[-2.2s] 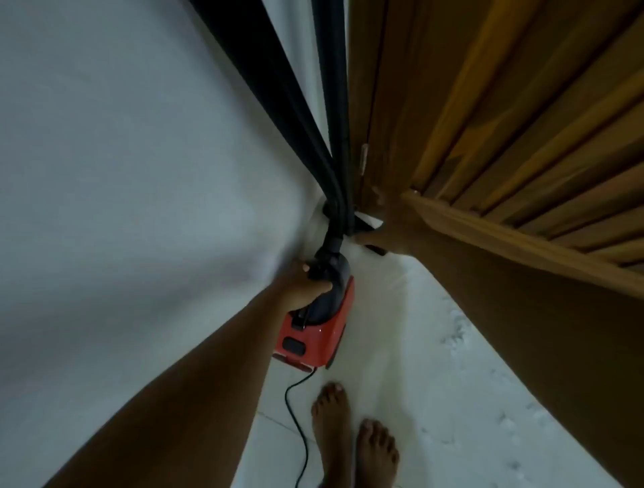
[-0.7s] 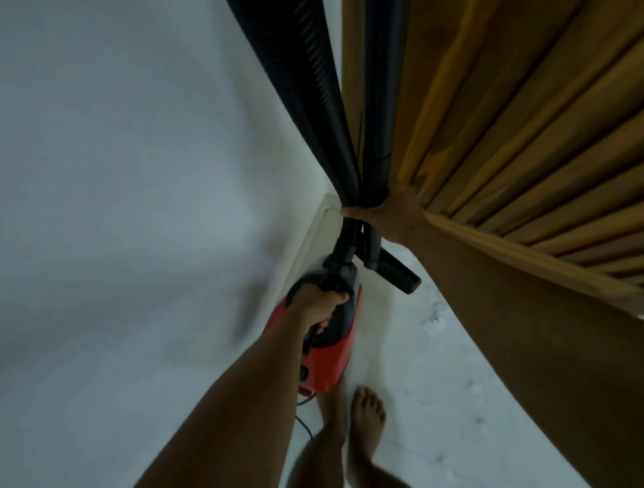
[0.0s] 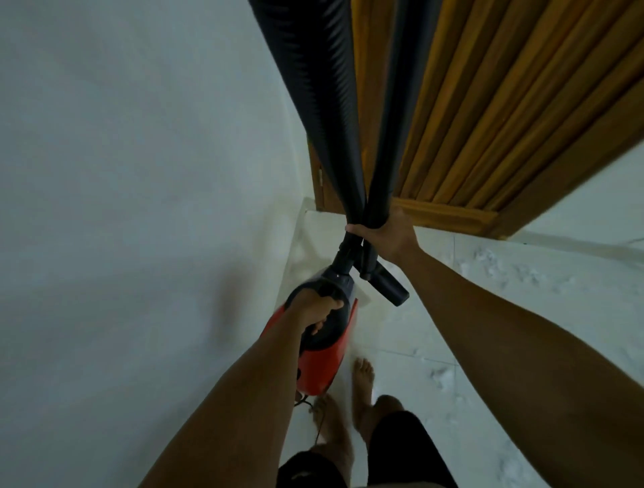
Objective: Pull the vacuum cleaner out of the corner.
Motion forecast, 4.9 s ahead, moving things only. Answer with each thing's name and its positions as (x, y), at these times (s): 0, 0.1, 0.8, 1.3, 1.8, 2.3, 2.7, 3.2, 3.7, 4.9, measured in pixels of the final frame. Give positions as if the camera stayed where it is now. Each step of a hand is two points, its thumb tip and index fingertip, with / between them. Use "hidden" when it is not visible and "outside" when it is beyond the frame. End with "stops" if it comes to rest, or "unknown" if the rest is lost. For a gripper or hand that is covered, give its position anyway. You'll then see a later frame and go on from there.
red and black vacuum cleaner body: (320, 332) (321, 359) outside outside outside outside outside outside outside outside
black vacuum wand with hose and floor nozzle: (389, 151) (400, 165) (616, 478) outside outside hidden hidden outside outside outside
left hand: (340, 304)/(331, 312) (342, 325)/(333, 334) outside outside outside outside outside outside outside outside
right hand: (348, 226)/(366, 216) (354, 247)/(373, 235) outside/(484, 487) outside outside outside outside outside outside outside

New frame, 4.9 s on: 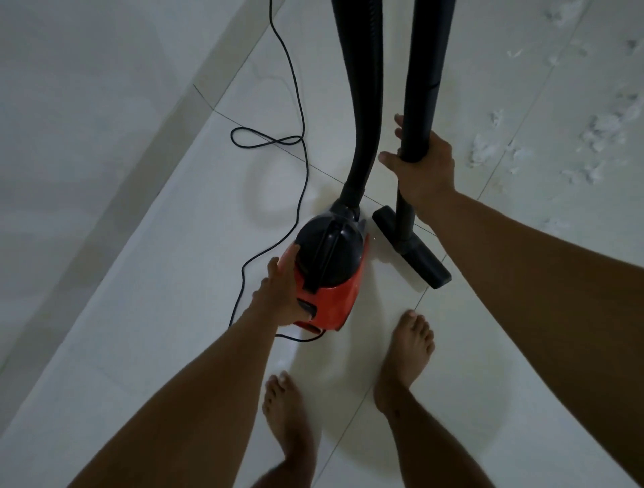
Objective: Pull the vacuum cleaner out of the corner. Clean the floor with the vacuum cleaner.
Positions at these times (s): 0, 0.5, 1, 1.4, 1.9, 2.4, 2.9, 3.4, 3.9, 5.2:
black vacuum wand with hose and floor nozzle: (423, 91) (416, 89) (410, 88) (425, 38) outside outside hidden hidden hidden hidden
left hand: (310, 320)/(296, 247) (300, 303)/(294, 244) (300, 307)/(289, 250) (322, 221)/(300, 167) outside (499, 11)/(453, 27) outside unknown
right hand: (379, 155)/(396, 127) (368, 162)/(380, 133) (359, 152)/(376, 129) (361, 154)/(378, 134) (372, 141)/(394, 122) unknown

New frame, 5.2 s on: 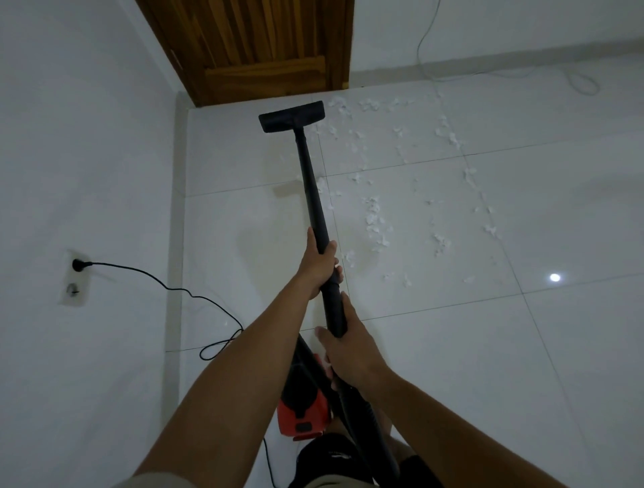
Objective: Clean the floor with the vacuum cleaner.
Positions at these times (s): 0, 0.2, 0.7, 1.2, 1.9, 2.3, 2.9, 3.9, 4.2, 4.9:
black vacuum wand with hose and floor nozzle: (321, 233) (320, 238) (320, 252) (341, 255) (341, 307) (317, 309) (328, 364) (367, 471) (370, 472) (365, 466)
left hand: (336, 246)/(316, 228) (337, 251)/(314, 233) (327, 262)/(312, 249) (348, 270)/(329, 254) (347, 314)/(328, 300) (325, 321)/(311, 304) (338, 382)/(321, 360) (373, 477)/(356, 452) (377, 482)/(360, 457) outside/(358, 463)
right hand: (317, 328)/(335, 290) (314, 328)/(337, 280) (322, 322)/(332, 295) (344, 358)/(358, 313) (348, 400)/(355, 354) (312, 400)/(327, 359) (325, 467)/(338, 430) outside outside outside

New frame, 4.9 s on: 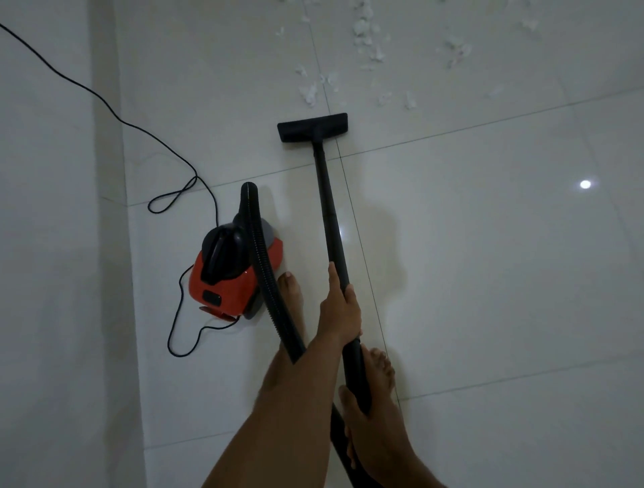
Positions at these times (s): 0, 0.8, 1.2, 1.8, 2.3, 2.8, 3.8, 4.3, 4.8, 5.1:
black vacuum wand with hose and floor nozzle: (336, 254) (327, 229) (324, 201) (304, 157) (294, 152) (291, 146) (266, 40) outside outside outside
left hand: (352, 284)/(330, 260) (346, 254)/(327, 235) (343, 225)/(320, 207) (319, 185)/(298, 171) (310, 180)/(290, 165) (306, 176)/(288, 162) (282, 70)/(263, 60) (287, 29)/(268, 25) (265, 17)/(246, 15) outside
right hand: (337, 384)/(359, 340) (324, 348)/(350, 308) (324, 309)/(349, 286) (307, 253)/(321, 224) (296, 238)/(308, 213) (288, 233)/(304, 204) (261, 98)/(278, 81) (275, 49)/(288, 35) (251, 39)/(260, 19) outside

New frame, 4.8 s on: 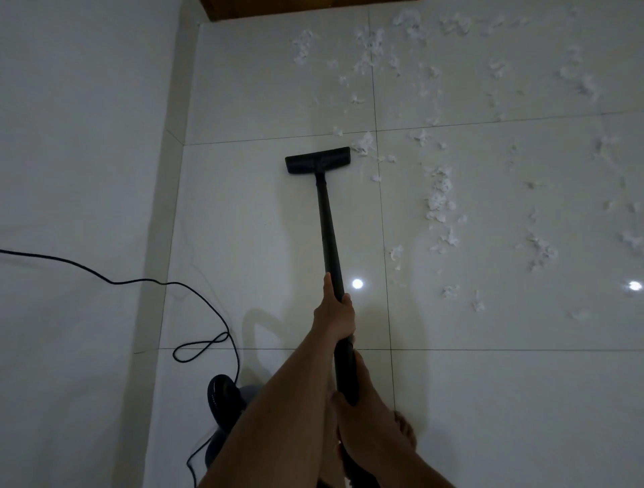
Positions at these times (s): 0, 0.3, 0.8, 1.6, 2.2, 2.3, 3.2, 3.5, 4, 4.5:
black vacuum wand with hose and floor nozzle: (332, 267) (313, 225) (299, 198) (307, 225) (299, 206) (300, 207) (293, 204) (296, 199) (287, 150) (282, 108)
left hand: (347, 294)/(325, 271) (327, 253)/(309, 235) (312, 224)/(296, 206) (318, 246)/(301, 229) (313, 229)/(298, 213) (312, 229)/(298, 214) (305, 225)/(292, 212) (306, 220)/(294, 207) (299, 177)/(288, 167) (292, 134)/(281, 126)
right hand: (332, 388)/(344, 340) (307, 326)/(324, 289) (287, 286)/(303, 255) (299, 311)/(312, 284) (291, 289)/(307, 263) (292, 287)/(308, 263) (281, 281)/(302, 256) (287, 272)/(305, 250) (274, 216)/(292, 190) (269, 157)/(287, 143)

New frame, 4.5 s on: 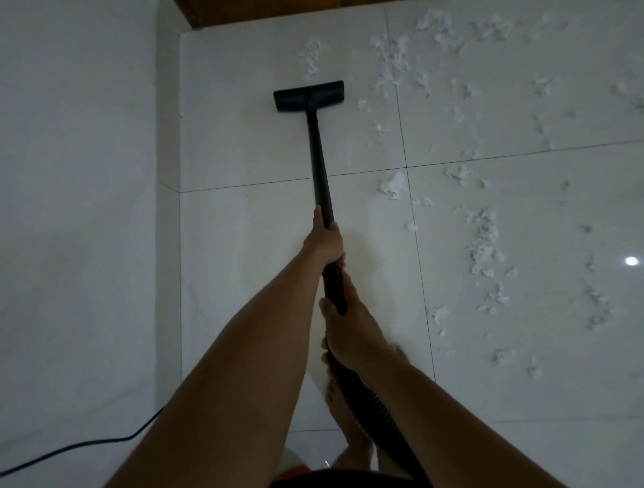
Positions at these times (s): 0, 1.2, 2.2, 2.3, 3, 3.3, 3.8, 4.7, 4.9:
black vacuum wand with hose and floor nozzle: (324, 203) (329, 156) (318, 157) (317, 158) (315, 141) (310, 119) (317, 128) (302, 64) (301, 63)
left hand: (333, 224)/(315, 208) (342, 186)/(318, 171) (331, 185)/(310, 169) (330, 186)/(309, 171) (328, 174)/(308, 157) (323, 152)/(304, 137) (333, 166)/(313, 149) (314, 100)/(297, 85) (313, 99)/(297, 83)
right hand: (325, 296)/(341, 263) (335, 242)/(349, 212) (320, 242)/(332, 211) (317, 243)/(328, 215) (313, 228)/(324, 195) (307, 201)/(321, 172) (318, 214)/(333, 183) (296, 128)/(308, 109) (295, 126)/(307, 109)

